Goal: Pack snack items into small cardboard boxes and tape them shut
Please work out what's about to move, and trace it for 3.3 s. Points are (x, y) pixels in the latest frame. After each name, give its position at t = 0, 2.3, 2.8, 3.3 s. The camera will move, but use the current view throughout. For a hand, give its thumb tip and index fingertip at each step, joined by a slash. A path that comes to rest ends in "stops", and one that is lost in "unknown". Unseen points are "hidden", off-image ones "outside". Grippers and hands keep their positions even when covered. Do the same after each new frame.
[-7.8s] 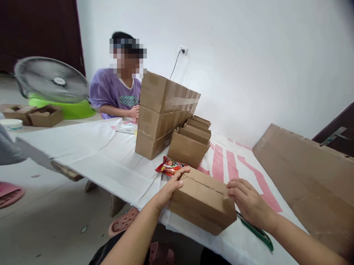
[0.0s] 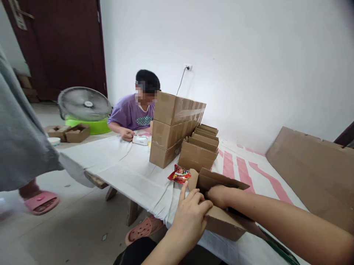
small cardboard box: (224, 206) (220, 208) (215, 200) (189, 178)
green and white small carton: hidden (251, 261) (235, 241) (201, 208)
left hand: (205, 213)/(214, 208) (178, 196)/(181, 195) unknown

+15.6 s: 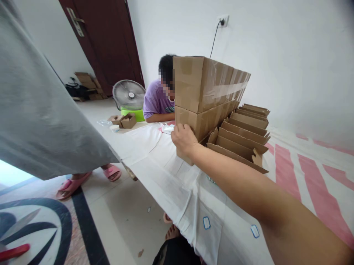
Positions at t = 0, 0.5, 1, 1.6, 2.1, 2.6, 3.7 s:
small blue-edged white label: (206, 222) (206, 222) (206, 222) (206, 222) (206, 221) (214, 211) (233, 198)
right hand: (176, 134)/(175, 135) (206, 219)/(201, 212) (232, 214)/(228, 209) (247, 232)/(246, 229) (210, 230)/(208, 221) (214, 212)/(219, 210) (242, 188)/(237, 192)

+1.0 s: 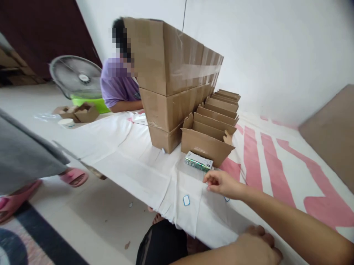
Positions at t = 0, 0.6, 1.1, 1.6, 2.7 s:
small blue-edged white label: (186, 200) (186, 200) (186, 200) (192, 190) (209, 176)
left hand: outside/(275, 260) outside/(275, 261) outside/(276, 248) outside (214, 168)/(210, 169)
right hand: (208, 189)/(205, 186) (221, 200)/(220, 198) (190, 207)/(187, 200) (193, 191)/(197, 188) (216, 166)/(212, 170)

